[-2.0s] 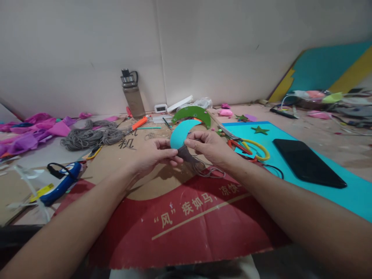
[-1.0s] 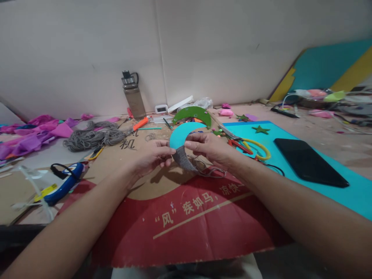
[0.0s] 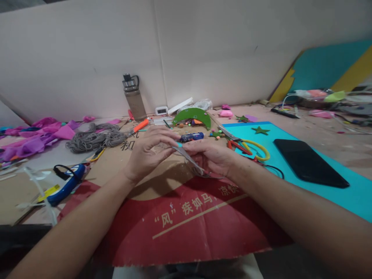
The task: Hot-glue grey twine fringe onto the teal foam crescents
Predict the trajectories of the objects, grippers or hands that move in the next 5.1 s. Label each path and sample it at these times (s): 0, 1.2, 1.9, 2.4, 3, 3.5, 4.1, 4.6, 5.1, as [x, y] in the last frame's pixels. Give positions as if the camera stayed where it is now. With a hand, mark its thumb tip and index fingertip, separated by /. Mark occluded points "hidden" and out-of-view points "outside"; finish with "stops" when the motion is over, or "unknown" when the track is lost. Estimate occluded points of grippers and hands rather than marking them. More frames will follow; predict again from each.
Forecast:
teal foam crescent partly wrapped in grey twine: [182, 151] [138, 129] [159, 140] [160, 142] [160, 141] [164, 141] [176, 149] [164, 158] [162, 162]
loose strand of grey twine: [206, 174] [196, 165] [204, 164] [205, 164] [205, 163] [206, 163] [207, 169] [201, 168] [202, 170]
left hand: [179, 149]/[176, 146] [139, 123]/[137, 122] [163, 133]/[159, 134] [167, 135]/[162, 136] [166, 134]/[161, 136] [168, 135]/[167, 136] [177, 150]/[175, 141] [178, 140]/[174, 145] [177, 142]/[174, 141]
right hand: [182, 147]/[185, 151] [184, 142]/[189, 153] [189, 130]/[190, 129] [190, 129]/[194, 136] [189, 130]/[194, 136] [185, 134]/[185, 131] [184, 140]/[190, 144] [178, 143]/[182, 143] [180, 140]/[182, 142]

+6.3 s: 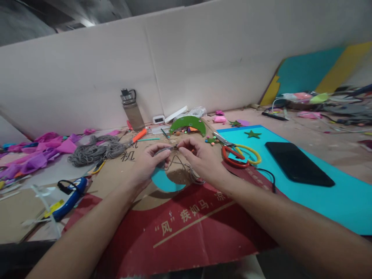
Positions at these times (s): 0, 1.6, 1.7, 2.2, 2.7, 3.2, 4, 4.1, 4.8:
teal foam crescent partly wrapped in grey twine: [159, 172] [151, 167] stops
red-handled scissors: [229, 150] [228, 137] [215, 144] [190, 161] [189, 161] [190, 160] [224, 148] [224, 149] [230, 151]
blue hot glue gun: [185, 143] [185, 143] [185, 143] [185, 143] [185, 143] [185, 143] [185, 143] [185, 141] [187, 125]
left hand: [173, 151]/[171, 148] [160, 144]/[158, 145] [159, 144]/[158, 145] [160, 146]/[159, 145] [161, 146]/[159, 145] [162, 146]/[158, 148] [161, 146]/[158, 146] [161, 146]/[159, 146] [159, 144]/[156, 145]
right hand: [181, 147]/[178, 148] [221, 145]/[217, 127] [214, 150]/[207, 132] [197, 161]/[186, 149] [196, 161]/[186, 149] [195, 162]/[187, 150] [229, 147]/[227, 146] unknown

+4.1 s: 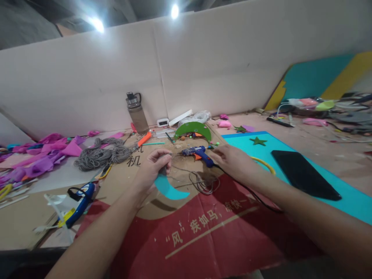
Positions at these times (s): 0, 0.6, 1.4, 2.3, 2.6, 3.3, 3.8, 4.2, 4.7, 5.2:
red-handled scissors: [232, 157] [240, 162] [257, 173] stops
blue hot glue gun: [198, 151] [201, 140] [198, 143] stops
left hand: [172, 156]/[169, 155] [169, 153]/[165, 153] stops

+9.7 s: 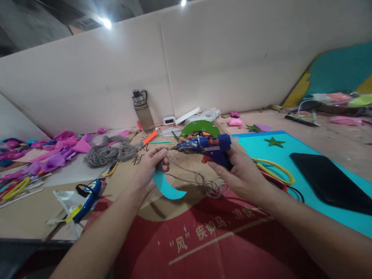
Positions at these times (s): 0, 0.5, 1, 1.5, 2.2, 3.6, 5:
teal foam crescent partly wrapped in grey twine: [159, 177] [158, 177] [164, 176] [167, 179] [157, 196] [169, 183] [160, 176]
blue hot glue gun: [211, 146] [213, 143] [206, 156] hidden hidden hidden [206, 143]
left hand: [169, 150]/[165, 152] [169, 150]/[165, 155] [173, 154]/[169, 155] [177, 159]/[173, 157] [180, 176]/[178, 181] [183, 161]/[174, 157] [168, 152]/[166, 155]
right hand: [209, 161]/[206, 148] [211, 158]/[208, 142] [208, 150]/[213, 155] [180, 158]/[180, 157] [181, 175]/[179, 178] [191, 152]/[187, 156] [206, 152]/[207, 150]

